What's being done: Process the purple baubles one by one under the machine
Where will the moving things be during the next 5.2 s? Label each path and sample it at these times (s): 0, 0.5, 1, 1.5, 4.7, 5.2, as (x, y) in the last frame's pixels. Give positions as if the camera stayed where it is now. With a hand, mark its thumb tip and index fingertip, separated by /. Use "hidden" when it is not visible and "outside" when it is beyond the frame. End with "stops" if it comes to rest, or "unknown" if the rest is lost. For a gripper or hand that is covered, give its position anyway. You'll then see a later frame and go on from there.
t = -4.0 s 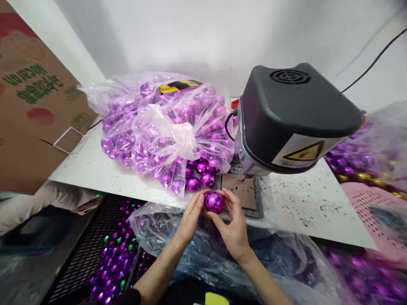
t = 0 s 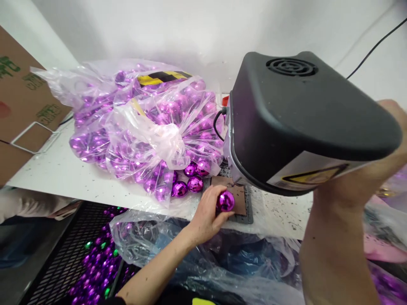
shiny purple bauble: (226, 201) (213, 241) hidden hidden hidden hidden
shiny purple bauble: (195, 184) (197, 184) (205, 193) (218, 186) (229, 193) (208, 249)
left hand: (230, 213)/(228, 190) (203, 187)/(198, 174) (207, 199)/(209, 185) (221, 189)/(217, 178) (234, 201)/(230, 184) (206, 179)/(209, 164)

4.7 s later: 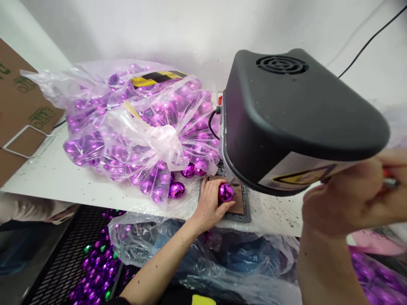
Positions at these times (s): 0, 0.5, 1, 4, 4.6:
shiny purple bauble: (226, 192) (206, 250) hidden hidden hidden
shiny purple bauble: (200, 169) (201, 168) (210, 192) (222, 228) hidden
shiny purple bauble: (177, 191) (177, 191) (177, 191) (177, 191) (198, 188)
left hand: (231, 200)/(227, 183) (203, 179)/(205, 164) (217, 197)/(211, 182) (226, 243)/(229, 211) (198, 187)/(199, 176)

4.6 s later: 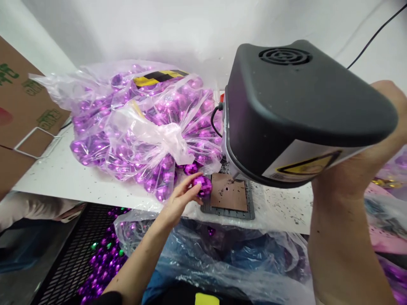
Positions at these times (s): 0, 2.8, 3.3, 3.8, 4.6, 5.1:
shiny purple bauble: (202, 186) (231, 188) (223, 231) hidden hidden hidden
shiny purple bauble: (191, 169) (191, 169) (191, 169) (192, 168) (220, 186) (226, 182)
left hand: (201, 184)/(202, 173) (236, 197)/(232, 178) (226, 235)/(228, 202) (195, 171)/(193, 164) (224, 191)/(220, 178) (229, 187)/(225, 176)

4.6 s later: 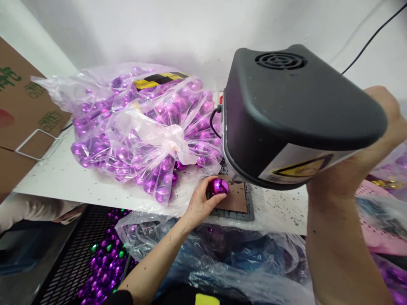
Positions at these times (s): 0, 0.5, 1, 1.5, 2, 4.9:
shiny purple bauble: (219, 187) (225, 183) (229, 188) (229, 189) (230, 189) hidden
red-handled machine lever: hidden hidden hidden (382, 142) (318, 216) hidden
left hand: (223, 192)/(219, 179) (228, 188)/(224, 177) (233, 196)/(229, 180) (233, 196)/(231, 182) (233, 196)/(232, 182) (128, 205)/(125, 197)
right hand: (360, 95)/(322, 120) (355, 94)/(322, 119) (355, 94)/(324, 121) (363, 120)/(331, 130) (299, 202)/(296, 200) unknown

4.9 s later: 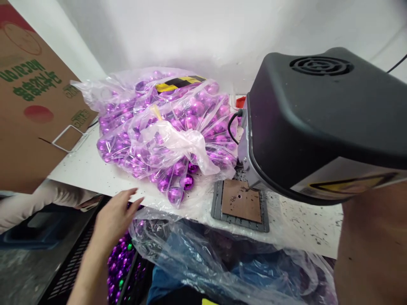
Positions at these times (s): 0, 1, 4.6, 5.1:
shiny purple bauble: hidden (213, 192) (245, 198) (219, 259)
left hand: (143, 200)/(140, 192) (209, 188)/(215, 178) (251, 208)/(247, 188) (206, 187)/(210, 175)

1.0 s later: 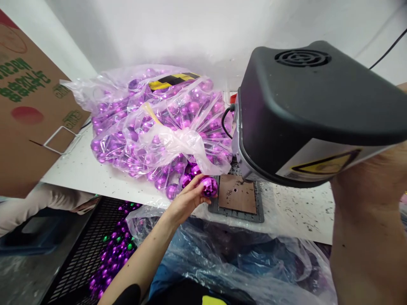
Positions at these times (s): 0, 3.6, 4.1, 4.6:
shiny purple bauble: (209, 186) (240, 191) (217, 250) hidden
shiny purple bauble: hidden (198, 171) (198, 170) (227, 187)
left hand: (205, 183)/(210, 173) (246, 200)/(241, 181) (203, 182)/(205, 170) (226, 184)/(228, 180)

